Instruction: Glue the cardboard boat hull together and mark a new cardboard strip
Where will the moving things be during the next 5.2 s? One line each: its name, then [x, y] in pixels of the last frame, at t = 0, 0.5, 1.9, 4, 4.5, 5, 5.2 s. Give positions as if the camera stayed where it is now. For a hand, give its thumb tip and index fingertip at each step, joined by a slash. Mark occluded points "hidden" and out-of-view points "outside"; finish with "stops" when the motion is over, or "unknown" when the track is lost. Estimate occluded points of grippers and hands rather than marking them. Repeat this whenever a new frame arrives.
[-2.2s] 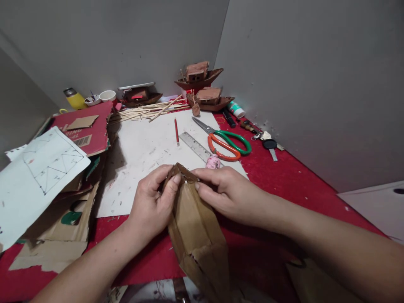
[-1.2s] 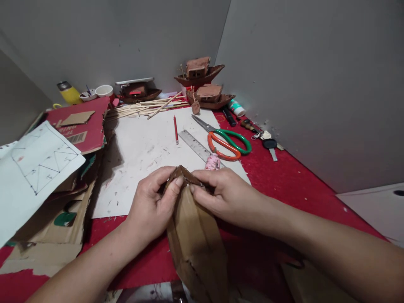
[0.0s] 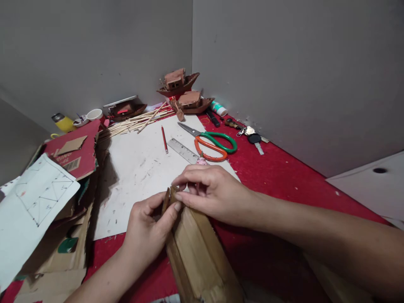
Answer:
cardboard boat hull: [199, 251] [196, 251] [193, 249] [162, 194] [164, 206] [167, 238] [168, 246]
left hand: [181, 204]/[183, 213] [174, 200]/[173, 196] [170, 196]/[172, 195] [140, 183]/[138, 178] [139, 182]/[139, 177] [141, 180]/[141, 177] [143, 181]/[143, 177]
right hand: [178, 194]/[172, 190] [180, 192]/[178, 197] [180, 189]/[181, 194] [178, 157]/[191, 155] [176, 164]/[188, 161] [174, 175]/[184, 172] [174, 179]/[182, 179]

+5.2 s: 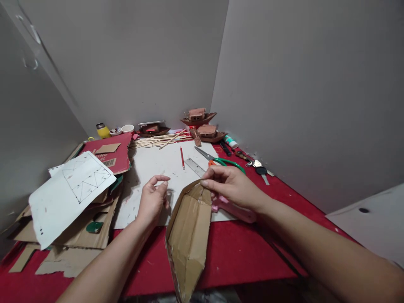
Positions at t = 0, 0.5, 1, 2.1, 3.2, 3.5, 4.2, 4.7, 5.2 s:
cardboard boat hull: [188, 234] [193, 243] [200, 243] [202, 245] [212, 248] [212, 252] [209, 243] [206, 242] [204, 245]
left hand: [172, 181]/[169, 179] [186, 182]/[202, 196] [190, 190]/[202, 197] [189, 189]/[196, 192] [194, 194]/[195, 201] [192, 193]/[194, 195] [183, 192]/[187, 187] [181, 194]/[186, 191] [183, 195]/[186, 195]
right hand: [199, 182]/[204, 185] [202, 190]/[203, 195] [203, 191]/[211, 201] [200, 201]/[207, 206] [199, 199]/[201, 209] [198, 201]/[200, 210] [201, 193]/[193, 189] [200, 203]/[198, 212] [198, 205]/[188, 206]

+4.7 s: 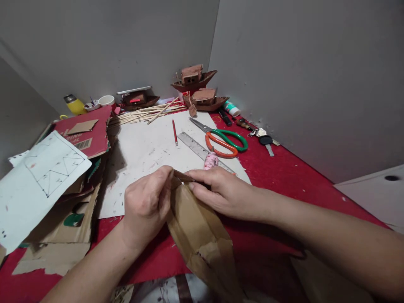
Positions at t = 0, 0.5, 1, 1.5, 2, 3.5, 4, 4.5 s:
left hand: [168, 179]/[174, 174] [170, 180]/[174, 179] [173, 179]/[177, 178] [173, 181]/[178, 181] [174, 178]/[178, 176] [177, 175]/[179, 176] [179, 175]/[183, 179] [180, 173]/[185, 176]
right hand: [193, 186]/[189, 197] [189, 189]/[179, 189] [191, 188]/[193, 191] [191, 187]/[190, 193] [189, 189]/[193, 196] [187, 174]/[199, 184] [187, 176]/[199, 185] [186, 177]/[195, 186]

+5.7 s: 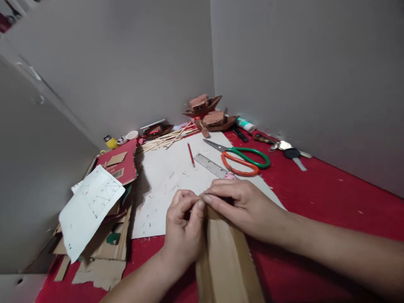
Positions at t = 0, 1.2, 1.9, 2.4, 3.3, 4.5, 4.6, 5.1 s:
cardboard boat hull: [226, 257] [216, 245] [222, 251] [226, 257] [226, 255] [232, 264] [233, 264] [226, 254]
left hand: [201, 202]/[208, 212] [198, 196]/[211, 206] [213, 208]/[214, 224] [212, 206]/[212, 223] [205, 201]/[210, 212] [200, 194]/[194, 219] [200, 194]/[195, 221] [195, 200]/[219, 219]
right hand: [205, 197]/[203, 209] [208, 186]/[210, 199] [207, 192]/[206, 204] [205, 196]/[209, 210] [208, 195]/[210, 206] [204, 200]/[200, 203] [204, 201]/[199, 202] [202, 213]/[195, 213]

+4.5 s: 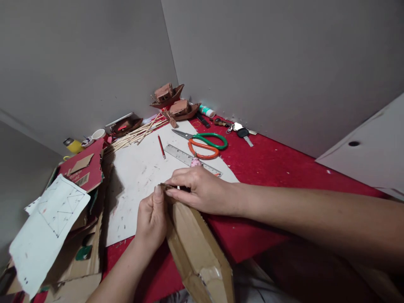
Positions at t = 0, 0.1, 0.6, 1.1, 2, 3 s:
cardboard boat hull: [196, 248] [196, 248] [190, 241] [180, 234] [178, 234] [187, 239]
left hand: [162, 188]/[162, 213] [162, 188]/[163, 215] [155, 196]/[186, 207] [147, 181]/[167, 193] [162, 192]/[166, 193] [165, 190]/[167, 191]
right hand: [169, 192]/[166, 196] [169, 193]/[165, 195] [167, 206]/[161, 208] [158, 179]/[169, 183] [165, 188]/[163, 186] [172, 189]/[182, 195]

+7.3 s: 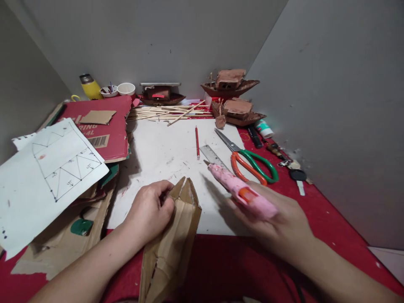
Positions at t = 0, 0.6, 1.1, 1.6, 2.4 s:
cardboard boat hull: [170, 242] [181, 242] [197, 264] [214, 272] [224, 278]
pink hot glue gun: [243, 193] [217, 181] stops
left hand: [166, 199]/[177, 201] [170, 197]/[179, 191] [187, 204]/[199, 202] [193, 208]/[200, 206] [190, 210]/[202, 210]
right hand: [230, 198]/[230, 200] [222, 214]/[216, 194] [205, 206]/[206, 215] [209, 206]/[207, 216] [213, 209]/[227, 226]

